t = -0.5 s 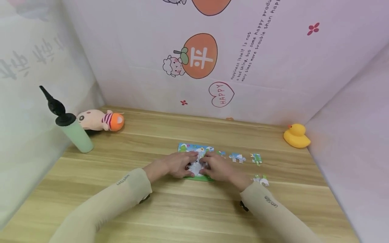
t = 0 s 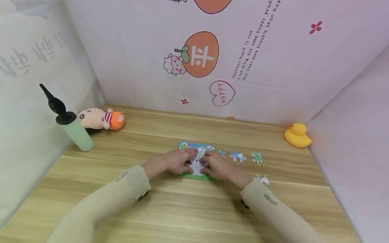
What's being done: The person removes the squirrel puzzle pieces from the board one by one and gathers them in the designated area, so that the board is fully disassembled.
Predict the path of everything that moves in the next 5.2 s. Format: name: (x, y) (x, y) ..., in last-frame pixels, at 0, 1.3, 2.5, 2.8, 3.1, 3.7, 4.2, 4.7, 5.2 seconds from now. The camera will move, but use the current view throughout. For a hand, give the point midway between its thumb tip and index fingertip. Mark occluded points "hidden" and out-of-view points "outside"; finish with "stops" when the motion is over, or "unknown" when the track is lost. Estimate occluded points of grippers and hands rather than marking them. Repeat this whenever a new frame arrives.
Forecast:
white squirrel face puzzle piece: (198, 160) (194, 158) (193, 158) (194, 156) (201, 155) (243, 164) (241, 174) (241, 178) (240, 178)
right hand: (203, 167) (198, 159) (197, 158) (198, 155) (205, 151) (246, 160) (243, 169) (243, 174) (242, 173)

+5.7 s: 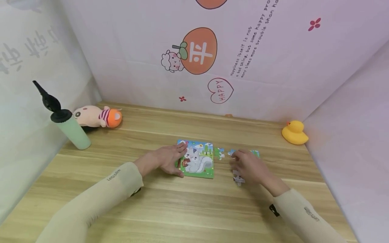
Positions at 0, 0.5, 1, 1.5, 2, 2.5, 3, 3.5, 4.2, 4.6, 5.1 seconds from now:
green and white edge puzzle piece: (185, 159) (185, 159) (184, 157) (182, 155) (183, 154) (182, 153) (186, 152) (220, 155) (221, 171) stops
left hand: (190, 162) (190, 158) (189, 155) (185, 156) (185, 156) unknown
right hand: (235, 164) (196, 159) (191, 160) (191, 160) (190, 160) (191, 156) (197, 149) (228, 155) (228, 169) (226, 172) (225, 171)

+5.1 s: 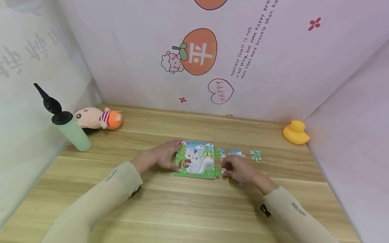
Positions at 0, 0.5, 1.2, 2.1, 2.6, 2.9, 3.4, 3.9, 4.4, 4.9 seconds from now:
grass and tail corner puzzle piece: (208, 173) (208, 173) (208, 173) (206, 172) (208, 168) (225, 166) (260, 187) (267, 201) (268, 204) (268, 205)
left hand: (185, 157) (189, 159) (192, 169) (197, 173) stops
right hand: (226, 172) (217, 166) (207, 168) (207, 168) (208, 166) (227, 164) (261, 184) (266, 197) (269, 200) (265, 195)

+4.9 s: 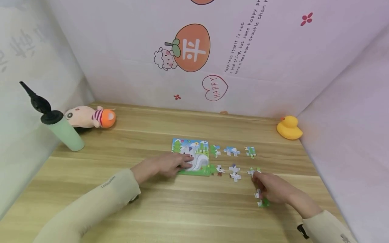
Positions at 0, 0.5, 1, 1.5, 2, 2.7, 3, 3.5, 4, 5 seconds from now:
white squirrel body puzzle piece: (192, 170) (192, 170) (192, 170) (192, 170) (187, 166) (187, 165) (187, 164) (194, 162) (233, 174) (236, 196)
left hand: (192, 167) (192, 162) (187, 159) stops
right hand: (259, 191) (253, 183) (212, 162) (190, 165) (191, 165) (191, 165) (191, 165) (200, 159) (235, 172) (239, 193)

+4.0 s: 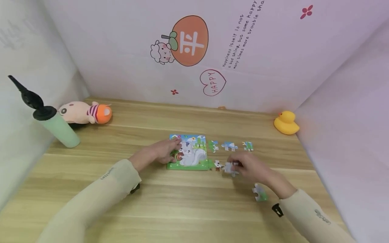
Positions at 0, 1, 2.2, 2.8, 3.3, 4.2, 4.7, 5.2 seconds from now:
white squirrel body puzzle piece: (231, 169) (234, 191) (235, 192) (235, 192) (235, 192) (235, 192) (235, 192) hidden
green and brown corner puzzle piece: (174, 165) (174, 165) (174, 165) (174, 165) (174, 164) (175, 159) (202, 152) (212, 186)
right hand: (233, 167) (237, 189) (235, 183) (185, 162) (183, 163) (185, 161) (206, 155) (220, 188)

